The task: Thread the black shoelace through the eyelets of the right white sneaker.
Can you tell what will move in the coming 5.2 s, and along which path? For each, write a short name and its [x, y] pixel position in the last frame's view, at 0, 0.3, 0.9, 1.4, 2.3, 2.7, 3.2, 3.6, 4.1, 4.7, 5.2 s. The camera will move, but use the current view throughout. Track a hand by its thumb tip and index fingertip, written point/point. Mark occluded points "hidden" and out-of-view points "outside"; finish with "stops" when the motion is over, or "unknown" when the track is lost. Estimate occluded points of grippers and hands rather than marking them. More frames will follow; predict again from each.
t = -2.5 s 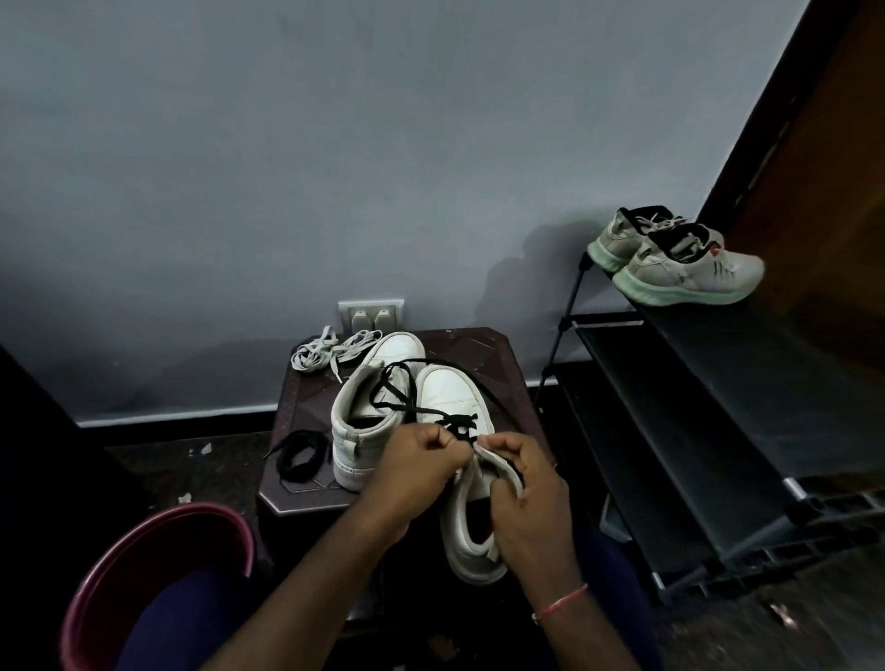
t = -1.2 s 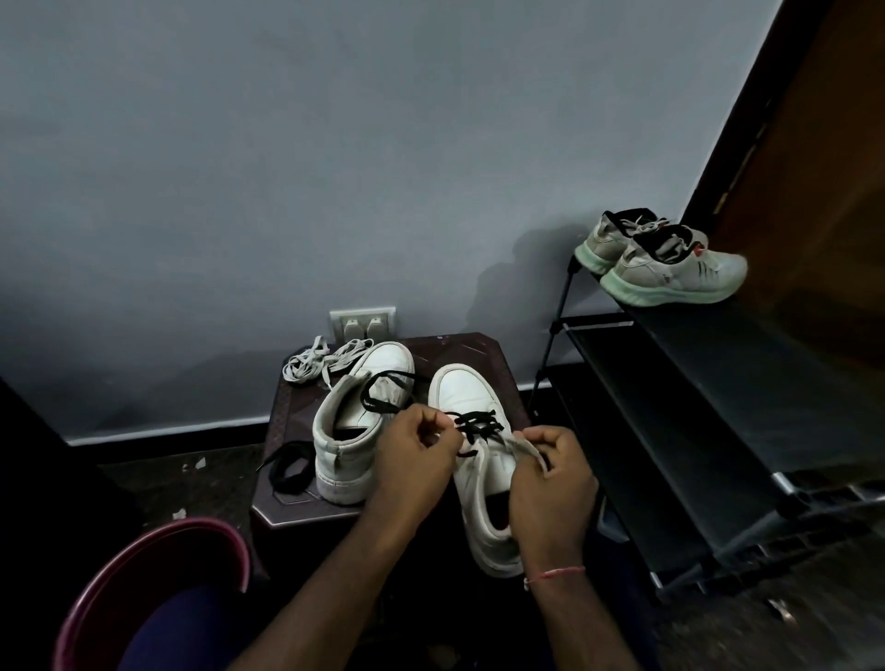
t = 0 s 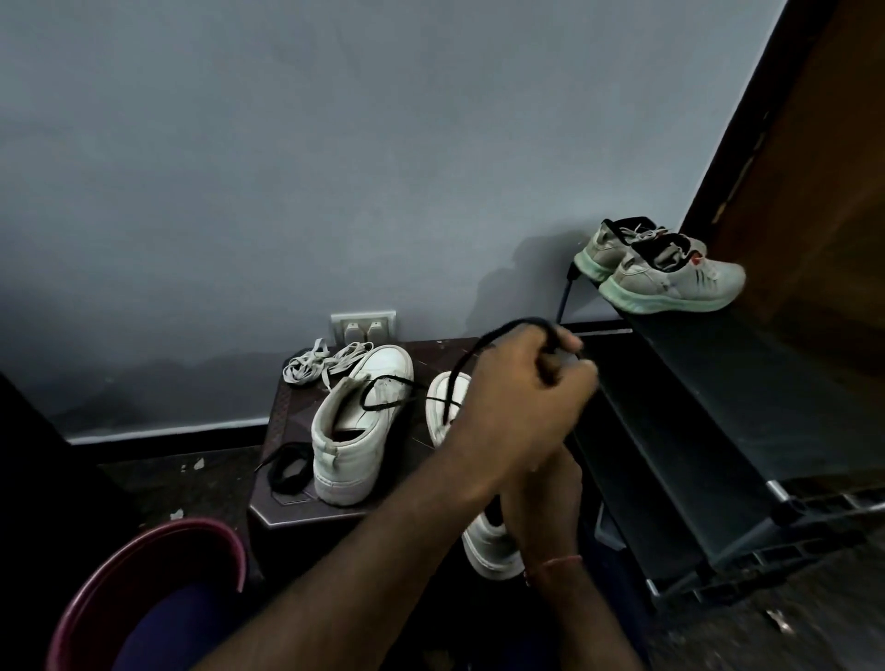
black shoelace: [477, 349] [416, 399] [471, 421] [465, 417] [457, 417] [457, 420] [459, 423] stops
left hand: [584, 357]/[582, 349] [554, 426]/[555, 390] [475, 444]/[474, 456] [450, 418]/[457, 419] [429, 411]/[435, 424] [461, 430]/[454, 446] [475, 443]/[464, 443] [443, 413]/[442, 430] [462, 435]/[459, 446] [412, 397]/[420, 407] [441, 443]/[436, 423]

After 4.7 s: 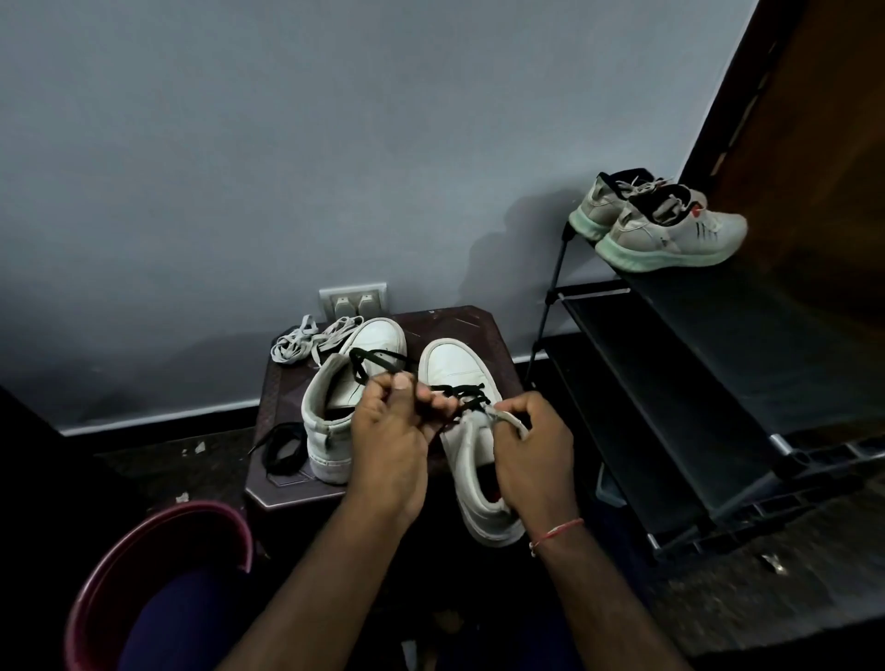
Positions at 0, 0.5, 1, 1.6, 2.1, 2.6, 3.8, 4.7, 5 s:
white high-top sneaker: [472, 441] [470, 442] [465, 463] [470, 466] [469, 471] [471, 466] [468, 459] stops
black shoelace: [456, 394] [459, 400] [461, 425] [475, 418] [468, 420] [466, 427] [476, 416] [473, 428] [475, 425]
left hand: [403, 371]/[411, 382] [436, 416]/[430, 396] [480, 456]/[462, 437] [463, 470]/[447, 432] [465, 473]/[447, 443] [467, 474]/[441, 422] [464, 396]/[469, 399] [433, 427]/[444, 427] [442, 408]/[451, 400]
right hand: [501, 419]/[494, 413] [492, 424]/[492, 406] [473, 454]/[465, 429] [608, 360]/[585, 376] [444, 440]/[436, 385] [504, 394]/[505, 392] [492, 443]/[488, 417] [501, 458]/[498, 435] [503, 454]/[506, 436]

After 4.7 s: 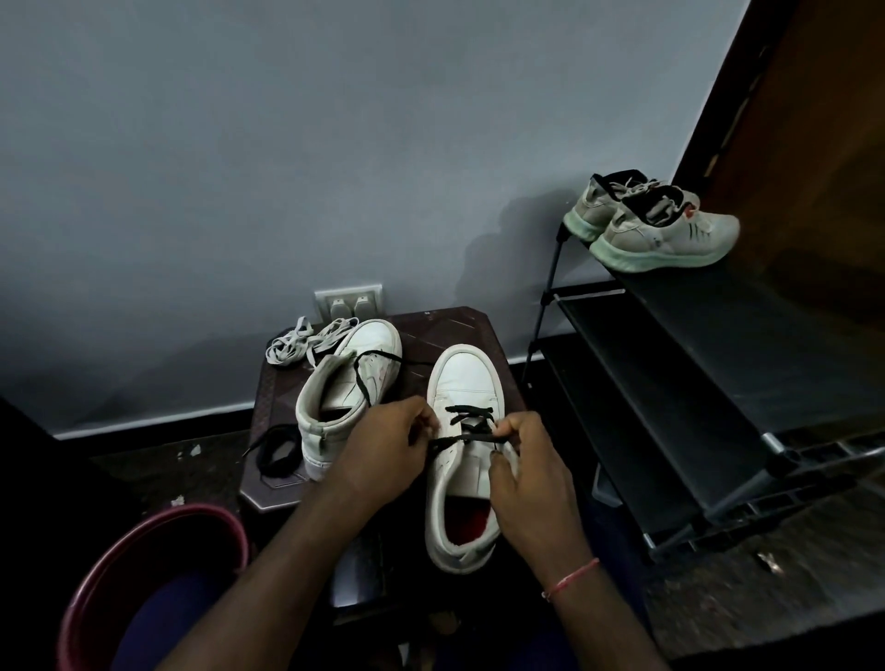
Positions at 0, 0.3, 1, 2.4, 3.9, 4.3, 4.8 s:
white high-top sneaker: [465, 458] [464, 459] [466, 461] [465, 463] [459, 468] [459, 469] [452, 478]
black shoelace: [467, 429] [469, 426] [474, 427] [477, 423] [452, 429] [451, 430] [442, 426]
left hand: [427, 427]/[438, 428] [436, 408]/[445, 401] [462, 416]/[450, 422] [467, 414]/[450, 414] [445, 467]/[433, 446] [439, 475]/[431, 455] [436, 449]/[439, 427]
right hand: [495, 458]/[492, 435] [497, 454]/[499, 436] [495, 452]/[511, 447] [492, 453]/[517, 463] [465, 424]/[468, 429] [470, 428]/[461, 418] [438, 439]/[438, 422]

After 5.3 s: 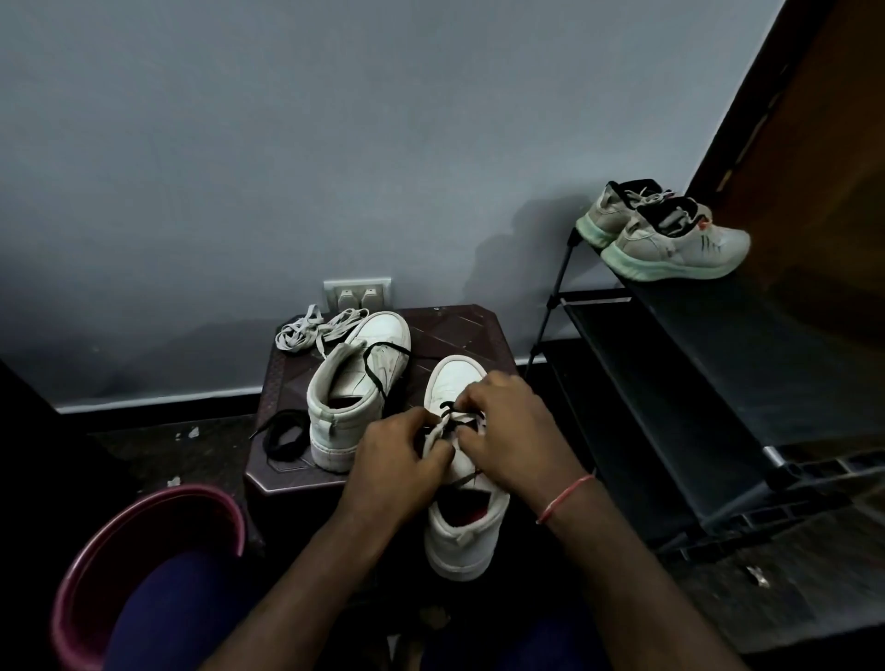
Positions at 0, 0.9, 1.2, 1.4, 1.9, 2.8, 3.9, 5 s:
white high-top sneaker: [462, 468] [463, 468] [468, 461] [466, 463] [463, 460] [472, 456] [482, 460] [466, 464]
left hand: [448, 436]/[448, 430] [448, 426]/[441, 423] [443, 428]/[441, 421] [445, 430]/[442, 420] [444, 427]/[438, 421] [460, 431]/[454, 414] [472, 434]/[459, 413] [448, 453]/[438, 421]
right hand: [455, 423]/[452, 408] [443, 409]/[445, 404] [516, 371]/[519, 368] [494, 417]/[467, 359] [461, 398]/[459, 403] [460, 419]/[461, 417] [466, 420]/[468, 421] [453, 427]/[456, 430]

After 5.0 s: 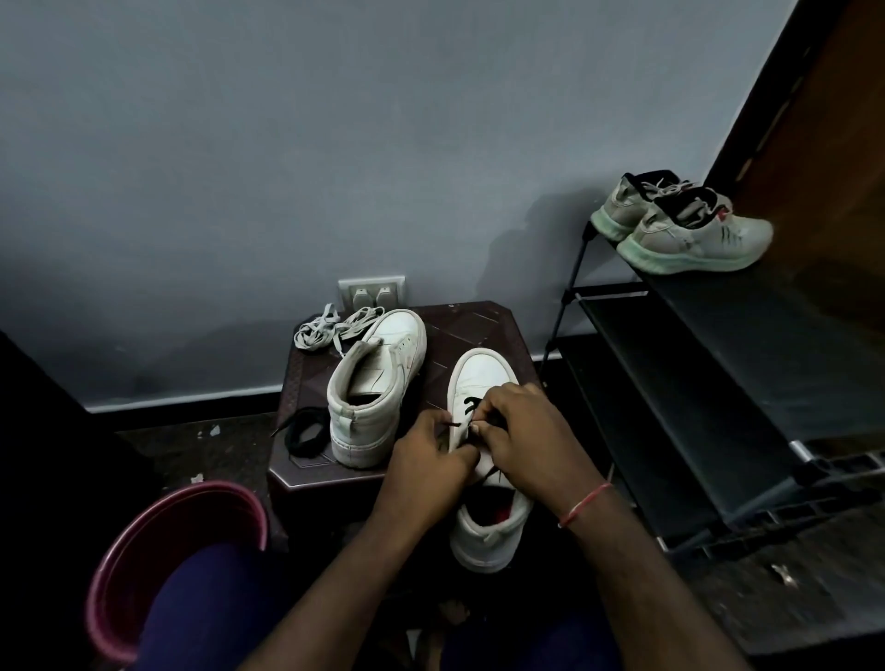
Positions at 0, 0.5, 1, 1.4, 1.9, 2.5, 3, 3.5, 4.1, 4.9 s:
black shoelace: [472, 418] [475, 410] [482, 422] [488, 424] [481, 421] [484, 412] [483, 408] [488, 403] [479, 405] [481, 411]
left hand: [467, 449]/[456, 417] [444, 446]/[436, 407] [472, 455]/[459, 414] [471, 450]/[477, 411] [473, 454]/[471, 425] [469, 451]/[471, 419] [464, 454]/[463, 441] [462, 449]/[466, 415] [460, 447]/[465, 412] [457, 454]/[453, 463]
right hand: [472, 423]/[475, 426] [590, 360]/[585, 369] [492, 346]/[476, 353] [514, 421]/[510, 427] [498, 410]/[512, 411] [500, 402]/[501, 408] [496, 403]/[518, 417] [508, 363]/[526, 382] [492, 402]/[501, 408] [502, 375]/[521, 381]

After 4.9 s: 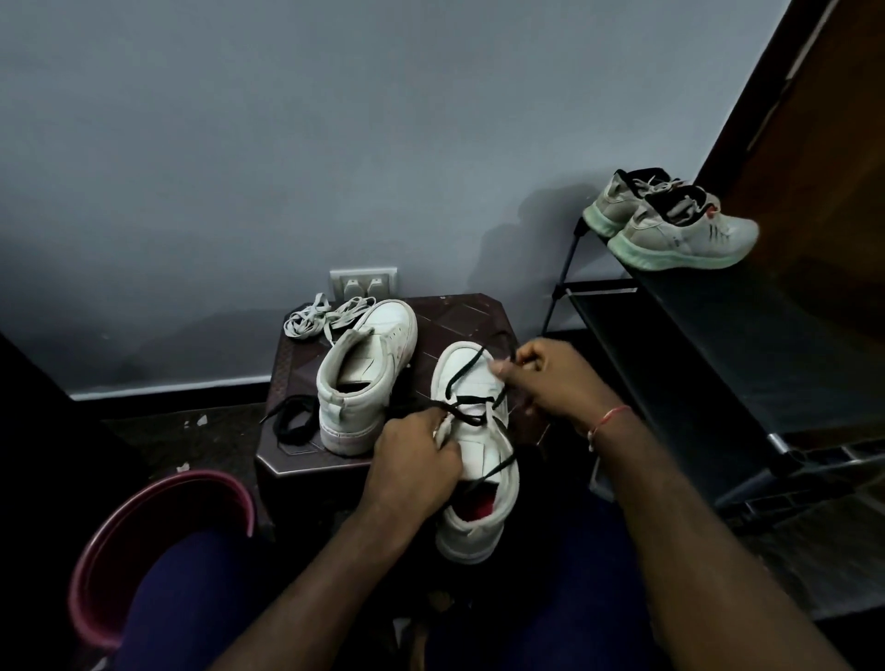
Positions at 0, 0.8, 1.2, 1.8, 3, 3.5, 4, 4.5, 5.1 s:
left hand: [445, 442]/[441, 450] [451, 446]/[450, 388] [452, 445]/[449, 386] [451, 445]/[451, 391] [450, 446]/[453, 391] [451, 446]/[455, 393] [449, 444]/[451, 389] stops
right hand: [491, 365]/[510, 372] [528, 342]/[532, 329] [482, 407]/[496, 405] [499, 356]/[506, 350] [506, 367]/[512, 362] [503, 363]/[496, 355] [498, 363]/[492, 355] [504, 362]/[497, 355] [469, 388]/[469, 379]

